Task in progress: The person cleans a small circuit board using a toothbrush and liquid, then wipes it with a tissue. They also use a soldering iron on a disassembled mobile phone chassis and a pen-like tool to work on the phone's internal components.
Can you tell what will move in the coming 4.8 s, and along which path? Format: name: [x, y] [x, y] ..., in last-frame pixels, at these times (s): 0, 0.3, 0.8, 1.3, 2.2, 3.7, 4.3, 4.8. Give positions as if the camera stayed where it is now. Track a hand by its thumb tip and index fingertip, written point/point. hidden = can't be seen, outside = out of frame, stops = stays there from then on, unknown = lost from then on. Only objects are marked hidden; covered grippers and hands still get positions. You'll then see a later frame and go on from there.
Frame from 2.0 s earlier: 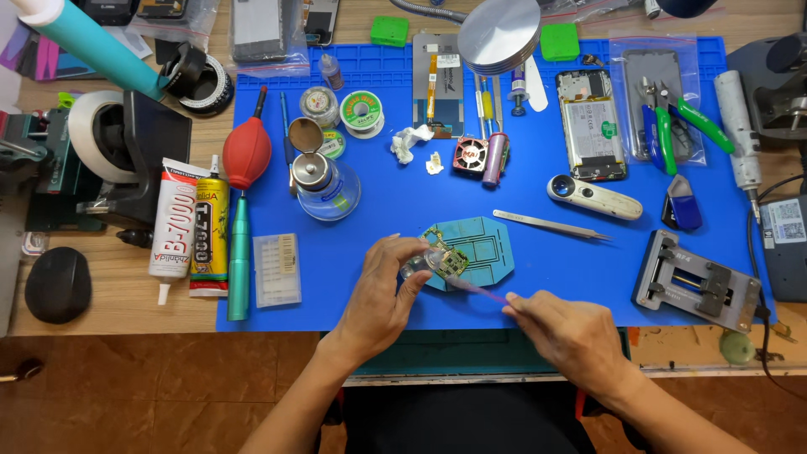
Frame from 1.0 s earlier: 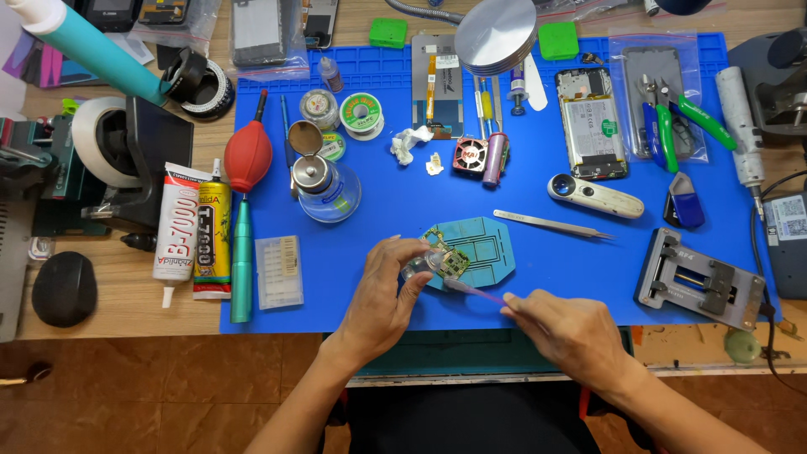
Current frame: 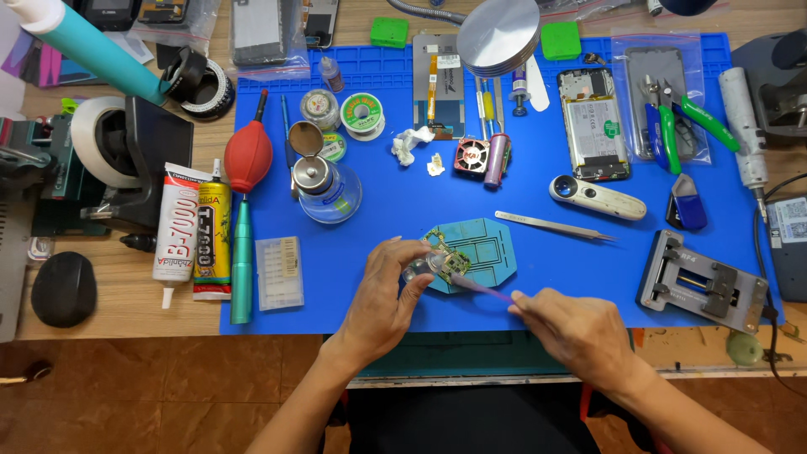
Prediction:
purple toothbrush: [499, 296] [545, 261] [549, 269] [509, 290] [500, 274] [544, 206] stops
small clear bottle: [422, 265] [425, 275] [438, 274] [433, 267] [415, 263] [418, 193] stops
white handheld magnifier: [598, 198] [598, 198] [598, 198] [598, 198] [598, 198] [594, 199] [506, 258] [499, 259]
left hand: [426, 277]/[427, 249] [437, 287]/[434, 257] [434, 284]/[440, 261] [429, 281]/[430, 254] [421, 276]/[419, 249] [426, 273]/[435, 229] [442, 270]/[435, 239] [443, 270]/[433, 241]
right hand: [520, 303]/[520, 288] [553, 284]/[556, 270] [558, 291]/[562, 273] [524, 304]/[522, 285] [506, 295]/[510, 282] [586, 203]/[595, 177] [491, 277]/[507, 244] [485, 276]/[498, 247]

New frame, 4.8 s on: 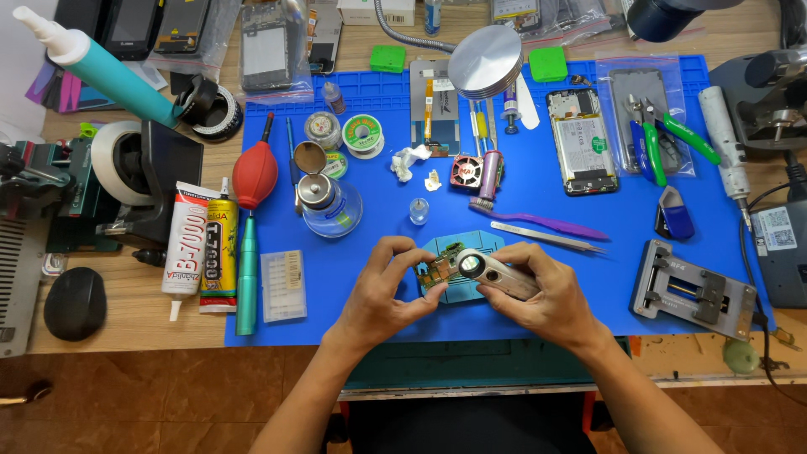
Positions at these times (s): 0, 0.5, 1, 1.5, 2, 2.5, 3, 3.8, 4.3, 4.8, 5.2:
white handheld magnifier: [497, 272] [495, 273] [496, 274] [496, 274] [495, 274] [493, 274] [490, 274] [489, 274] [484, 276] [479, 277] [495, 274]

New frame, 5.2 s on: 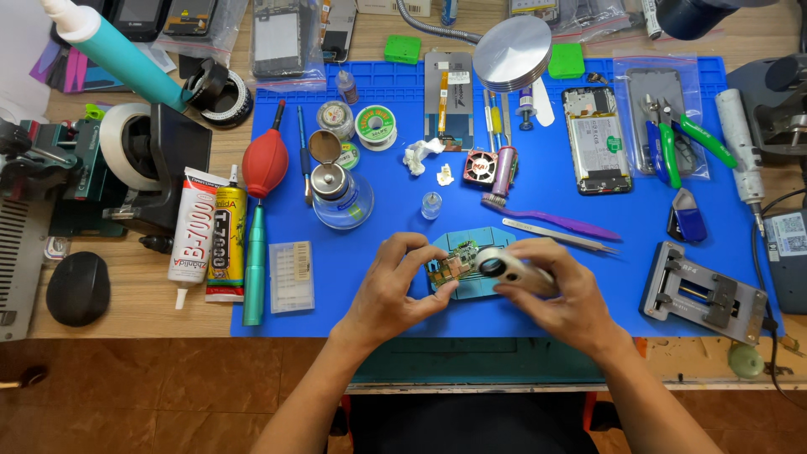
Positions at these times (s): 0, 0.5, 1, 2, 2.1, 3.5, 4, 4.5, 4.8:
white handheld magnifier: [514, 271] [553, 179] [561, 188] stops
crumpled white tissue: [421, 154] [421, 154] [421, 154] [469, 197] [466, 201] [404, 168] stops
left hand: [452, 281]/[446, 254] [452, 279]/[449, 247] [446, 273]/[441, 250] [440, 223]/[431, 205] [444, 220]/[439, 196] [461, 273]/[450, 248] [462, 275]/[451, 256] stops
right hand: [502, 283]/[516, 250] [544, 178]/[562, 168] [438, 166]/[436, 150] [509, 186]/[502, 169] [500, 194]/[493, 172] [473, 242]/[471, 247] [478, 242]/[479, 243] [476, 248]/[477, 248] [476, 250]/[476, 247]

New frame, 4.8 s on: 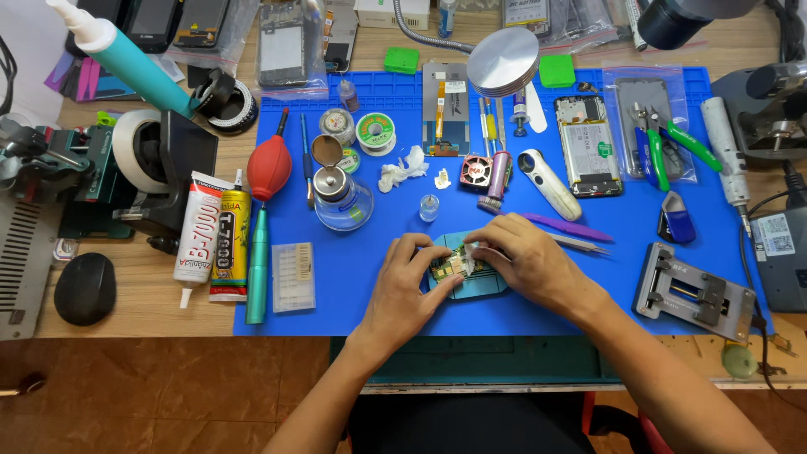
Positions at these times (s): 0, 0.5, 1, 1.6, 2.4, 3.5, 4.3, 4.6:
small green circuit board: [453, 266] [452, 265] [453, 264] [451, 263] [453, 263] [455, 261] [446, 248] [456, 263]
small white tissue piece: [468, 260] [466, 261] [467, 274] [456, 259] [470, 261] [463, 241] hidden hidden
left hand: [458, 271]/[447, 253] [458, 270]/[447, 254] [457, 269]/[446, 253] [458, 270]/[447, 254] [458, 272]/[447, 253] [456, 271]/[446, 251] [451, 263]/[433, 243] [460, 273]/[443, 252]
right hand: [472, 248]/[472, 245] [472, 254]/[475, 254] [477, 265]/[477, 264] [464, 251]/[468, 250] [478, 253]/[479, 250] [473, 231]/[476, 230] [523, 195]/[527, 161] [476, 182]/[475, 145]

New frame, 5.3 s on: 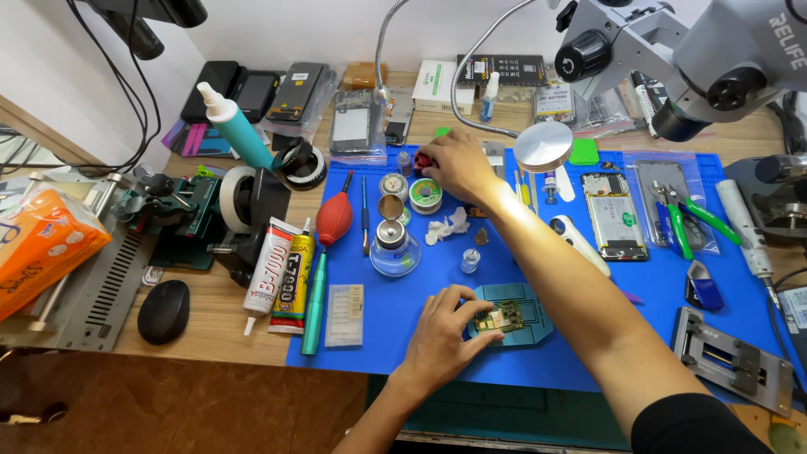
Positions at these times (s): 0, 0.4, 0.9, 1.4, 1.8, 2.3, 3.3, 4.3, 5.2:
purple toothbrush: [633, 299] [633, 299] [633, 299] [633, 299] [633, 299] [633, 299] [633, 299] [633, 299] [592, 293]
small green circuit board: [497, 318] [501, 314] [523, 311] [492, 235] stops
small white tissue piece: hidden hidden [582, 272] [582, 272] [582, 272] hidden hidden [577, 278] [648, 247]
teal octagonal pad: [509, 314] [509, 314] [509, 314] [509, 314] [509, 314] [513, 316] [402, 316] [390, 320] [390, 320]
left hand: [500, 335]/[490, 305] [499, 333]/[492, 305] [517, 331]/[505, 296] [459, 267]/[444, 230] [461, 281]/[445, 256] [526, 352]/[514, 290] [431, 322]/[381, 301] [503, 321]/[508, 305] [565, 300]/[563, 292]
right hand: [423, 169]/[423, 148] [514, 228]/[511, 210] [526, 330]/[520, 294] [496, 252]/[497, 228] [601, 219]/[608, 211] [564, 270]/[562, 258] [539, 294]/[532, 272] [579, 275]/[586, 267] [663, 247]/[649, 243]

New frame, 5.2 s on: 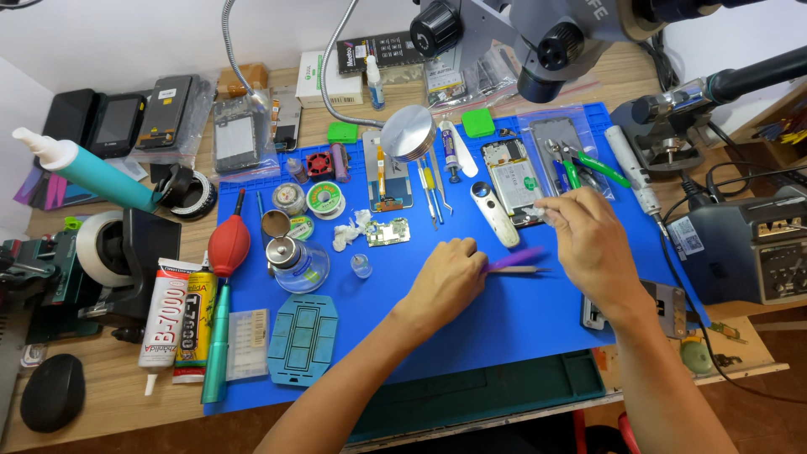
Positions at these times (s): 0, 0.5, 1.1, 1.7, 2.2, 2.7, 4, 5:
purple toothbrush: [502, 264] [452, 218] [443, 143] [435, 160] stops
small white tissue piece: [540, 211] [541, 255] [449, 234] [451, 271] [451, 271] [451, 271] [443, 279] [520, 216]
metal tweezers: [511, 270] [461, 221] [442, 190] [440, 189] [446, 174] [441, 194] [427, 198] [427, 198]
disassembled phone chassis: [514, 180] [514, 180] [514, 180] [514, 180] [515, 177] [516, 178] [392, 327] [402, 309]
left hand: [483, 274]/[479, 267] [436, 247]/[434, 247] [432, 161]/[428, 170] [448, 228]/[439, 220] [442, 215]/[445, 201] [419, 172]/[423, 165] [419, 351]/[413, 288] [441, 320]/[433, 291]
right hand: [552, 208]/[540, 206] [547, 258]/[539, 254] [455, 230]/[453, 222] [537, 233]/[526, 230] [507, 215]/[548, 194] [500, 215]/[552, 194] [442, 276]/[436, 281] [466, 270]/[460, 270]

